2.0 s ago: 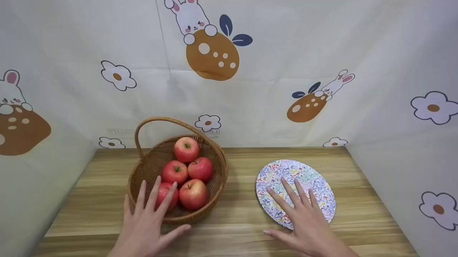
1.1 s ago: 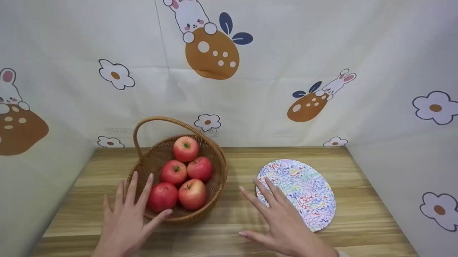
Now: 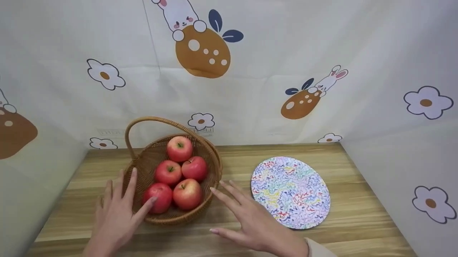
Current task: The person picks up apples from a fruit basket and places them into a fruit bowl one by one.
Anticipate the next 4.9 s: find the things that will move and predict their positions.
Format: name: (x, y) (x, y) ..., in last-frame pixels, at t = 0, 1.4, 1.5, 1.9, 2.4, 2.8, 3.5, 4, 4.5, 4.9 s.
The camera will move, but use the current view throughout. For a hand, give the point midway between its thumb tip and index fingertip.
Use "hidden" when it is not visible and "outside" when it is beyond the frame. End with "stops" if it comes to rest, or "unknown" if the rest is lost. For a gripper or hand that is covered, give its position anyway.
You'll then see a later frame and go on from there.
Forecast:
left hand: (144, 185) (131, 173) (131, 173) (129, 172) stops
right hand: (207, 210) (190, 198) (189, 199) (184, 197) (180, 193) (179, 191) (179, 188) (178, 191) (176, 192) (177, 196)

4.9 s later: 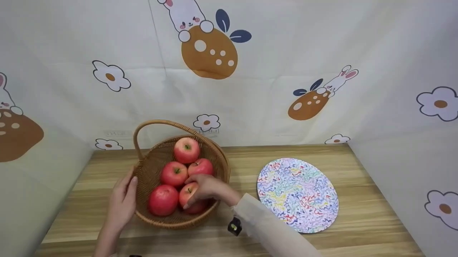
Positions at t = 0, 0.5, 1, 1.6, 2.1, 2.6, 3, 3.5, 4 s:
right hand: (182, 199) (182, 199) (179, 195) (178, 192) (179, 190) (181, 188) (182, 189) (183, 190) (186, 193)

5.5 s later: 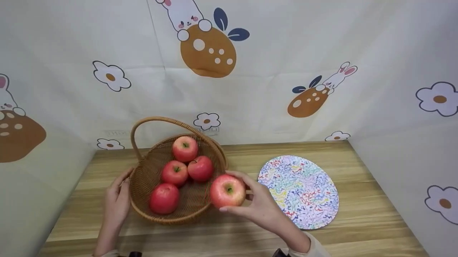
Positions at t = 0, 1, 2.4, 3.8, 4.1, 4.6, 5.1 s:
red-yellow apple: (228, 192) (238, 194) (259, 189) (270, 184) (271, 182) (274, 180) (276, 178)
right hand: (219, 191) (231, 195) (253, 189) (263, 182) (265, 180) (269, 178) (270, 177)

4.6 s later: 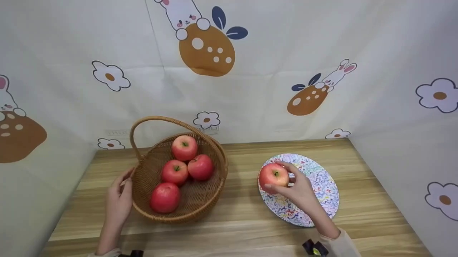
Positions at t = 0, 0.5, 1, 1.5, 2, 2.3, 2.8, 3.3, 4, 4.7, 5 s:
right hand: (269, 176) (270, 175) (270, 174) (270, 176) (268, 178) (269, 178) (269, 177) (271, 175) (270, 173) (263, 177) (257, 179)

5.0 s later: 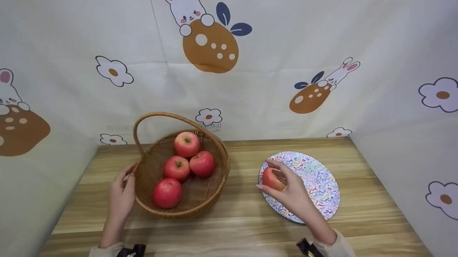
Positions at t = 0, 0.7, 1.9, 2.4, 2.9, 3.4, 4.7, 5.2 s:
right hand: (259, 176) (237, 181) (192, 180) (185, 172) (183, 164) (179, 156) (181, 144) (183, 142)

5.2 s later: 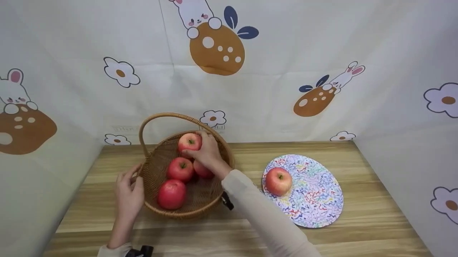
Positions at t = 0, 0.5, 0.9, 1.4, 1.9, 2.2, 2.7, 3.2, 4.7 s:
red-yellow apple: (190, 144) (189, 144) (189, 144) (191, 145) (191, 145) (191, 145) (190, 147) (192, 150) (193, 162)
right hand: (187, 143) (187, 144) (188, 144) (188, 146) (188, 145) (187, 146) (188, 148) (188, 151) (190, 162)

